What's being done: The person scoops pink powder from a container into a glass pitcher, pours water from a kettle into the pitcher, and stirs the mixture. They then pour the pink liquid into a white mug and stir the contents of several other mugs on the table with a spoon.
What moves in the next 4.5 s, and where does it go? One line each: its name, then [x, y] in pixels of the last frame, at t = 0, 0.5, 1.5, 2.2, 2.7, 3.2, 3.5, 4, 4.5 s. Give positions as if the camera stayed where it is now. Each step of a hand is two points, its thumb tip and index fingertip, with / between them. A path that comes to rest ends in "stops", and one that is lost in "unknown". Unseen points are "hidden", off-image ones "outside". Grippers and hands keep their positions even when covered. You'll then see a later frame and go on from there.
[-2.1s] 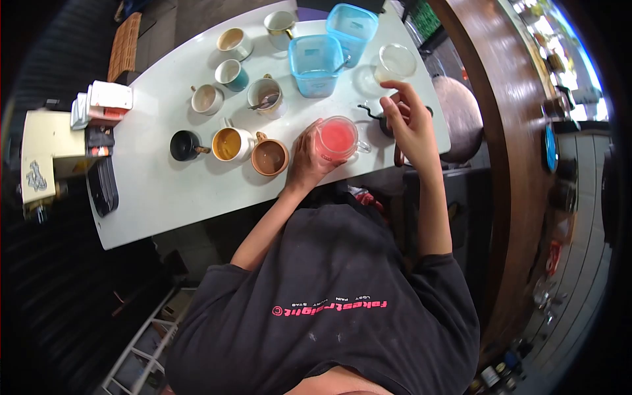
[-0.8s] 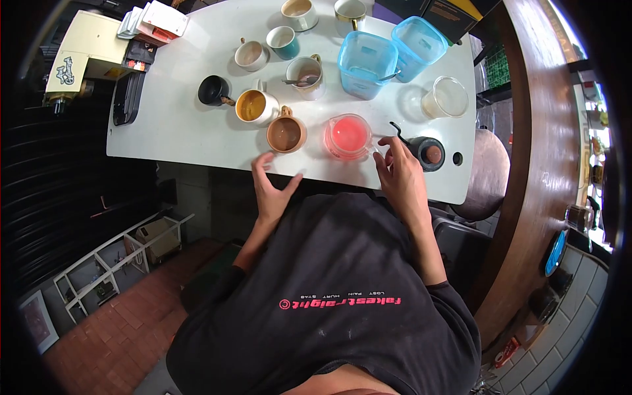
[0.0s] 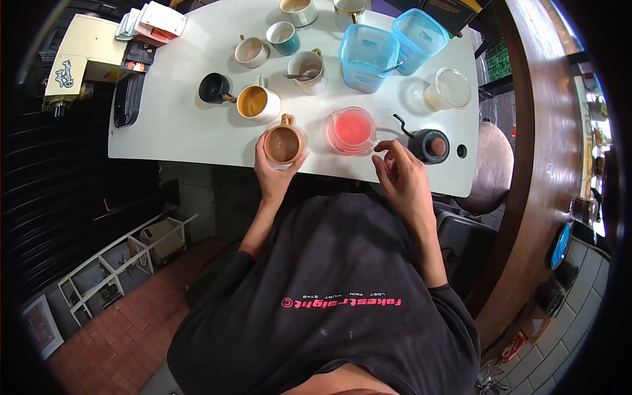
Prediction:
brown ceramic mug: [283, 144] [205, 137] [187, 107] stops
metal spoon: [302, 76] [302, 76] [300, 79] [296, 74] [379, 132] [358, 133] stops
left hand: [303, 151]/[266, 129] [224, 137]/[192, 130] [200, 109]/[178, 100] [173, 128]/[145, 129] [335, 157]/[323, 99] [357, 156]/[349, 103] [356, 154]/[347, 103] [355, 153]/[348, 105] [361, 154]/[345, 100]
right hand: [375, 156]/[380, 147] [326, 140]/[331, 128] [285, 81]/[290, 70] [289, 72]/[290, 66] [386, 132]/[388, 128] [366, 134]/[369, 130] [366, 131]/[368, 126] [375, 130]/[381, 118] unknown

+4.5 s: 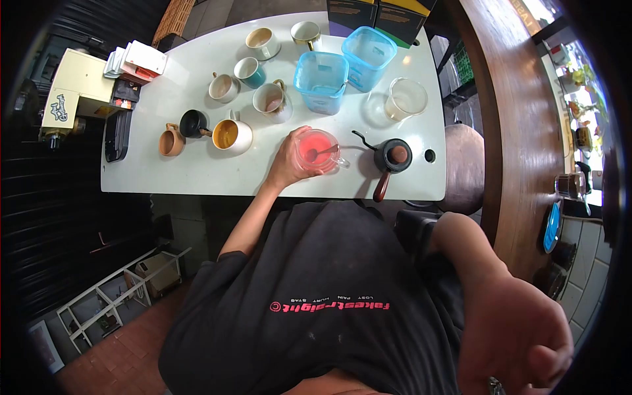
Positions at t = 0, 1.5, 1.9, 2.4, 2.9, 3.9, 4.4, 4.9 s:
clear glass pitcher: [316, 152] [313, 151] [308, 152] [298, 153] stops
metal spoon: [322, 152] [322, 152] [322, 152] [305, 154] [312, 152] [309, 159] stops
left hand: [326, 172]/[306, 124] [318, 170]/[319, 126] [314, 171]/[315, 127] [304, 170]/[306, 127] stops

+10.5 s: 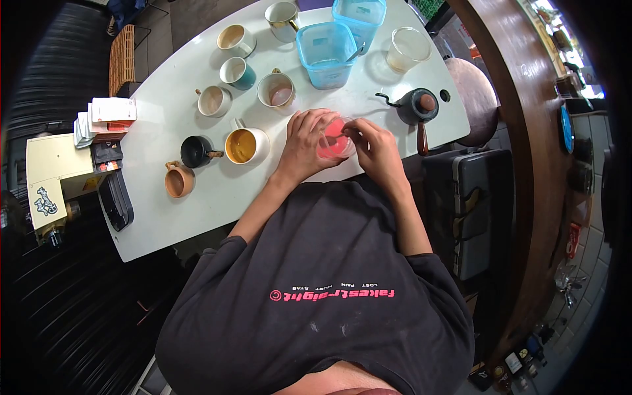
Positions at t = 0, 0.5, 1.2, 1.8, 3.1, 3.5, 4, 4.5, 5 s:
clear glass pitcher: [335, 138] [335, 139] [335, 138] [335, 138] [315, 142] stops
metal spoon: [336, 137] [336, 137] [336, 138] [337, 144] [282, 97] [284, 95] [284, 96] [283, 96] [277, 90]
left hand: [344, 153]/[337, 111] [344, 152]/[338, 111] [344, 152]/[338, 110] [343, 152]/[337, 110] [327, 159]/[305, 114] stops
right hand: [355, 138]/[348, 126] [353, 133]/[348, 126] [352, 133]/[347, 126] [351, 135]/[346, 129] [287, 87]/[288, 82] [287, 89]/[290, 86] [287, 92]/[285, 82] [285, 89]/[282, 79] [283, 86]/[281, 74]

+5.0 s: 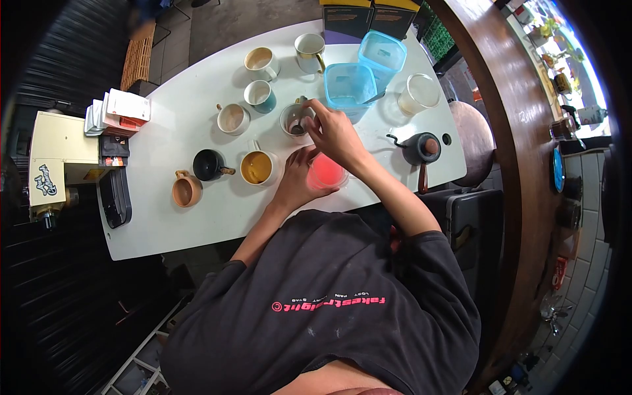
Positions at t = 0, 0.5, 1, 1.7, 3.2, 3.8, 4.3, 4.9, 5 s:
clear glass pitcher: [327, 172] [325, 174] [329, 171] [350, 178] [385, 175] [390, 174] [395, 177] [407, 174] [410, 172]
white mug with brown figurine handle: [233, 118] [233, 118] [233, 118] [233, 118] [233, 117] [225, 117] [212, 123] [261, 145] [269, 147]
left hand: [335, 187]/[321, 145] [337, 193]/[326, 149] [342, 193]/[330, 141] [300, 201]/[258, 157] [251, 119]/[217, 107] [241, 116]/[212, 108] [223, 129]/[192, 107] [267, 171]/[251, 110] [275, 174]/[262, 114]
right hand: [307, 118]/[307, 107] [354, 150]/[355, 149] [356, 165]/[358, 175] [374, 161]/[382, 180] [416, 159]/[419, 182] [423, 156]/[426, 179] [430, 160]/[432, 182] [445, 159]/[442, 180] [448, 160]/[444, 182]

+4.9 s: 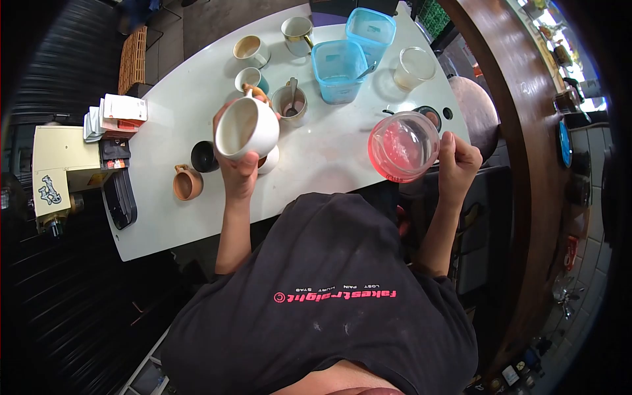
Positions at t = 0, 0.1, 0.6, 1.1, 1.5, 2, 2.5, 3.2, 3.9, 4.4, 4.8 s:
clear glass pitcher: [404, 147] [406, 145] [421, 156] [433, 162] [425, 159] [418, 163] [413, 155] [414, 131] [399, 125] [390, 132] [379, 132]
white mug with brown figurine handle: [247, 127] [255, 129] [305, 144] [333, 158] [349, 164] [356, 166] [356, 167] [353, 164] [346, 161] [337, 159] [331, 158]
left hand: [251, 152]/[236, 95] [260, 154]/[247, 98] [333, 172]/[292, 113] [354, 193]/[328, 122] [368, 200]/[347, 124] [375, 202]/[358, 124] [375, 206]/[358, 125] [374, 203]/[357, 124] [372, 203]/[351, 120] [369, 197]/[342, 116] [365, 196]/[334, 112]
right hand: [443, 129]/[442, 152] [446, 130]/[444, 154] [460, 142]/[459, 166] [471, 141]/[480, 169] [463, 134]/[489, 160] [440, 145]/[471, 168] [423, 154]/[454, 169] [417, 174]/[443, 171] [387, 177]/[412, 178] [386, 197]/[411, 206] [377, 200]/[412, 208]

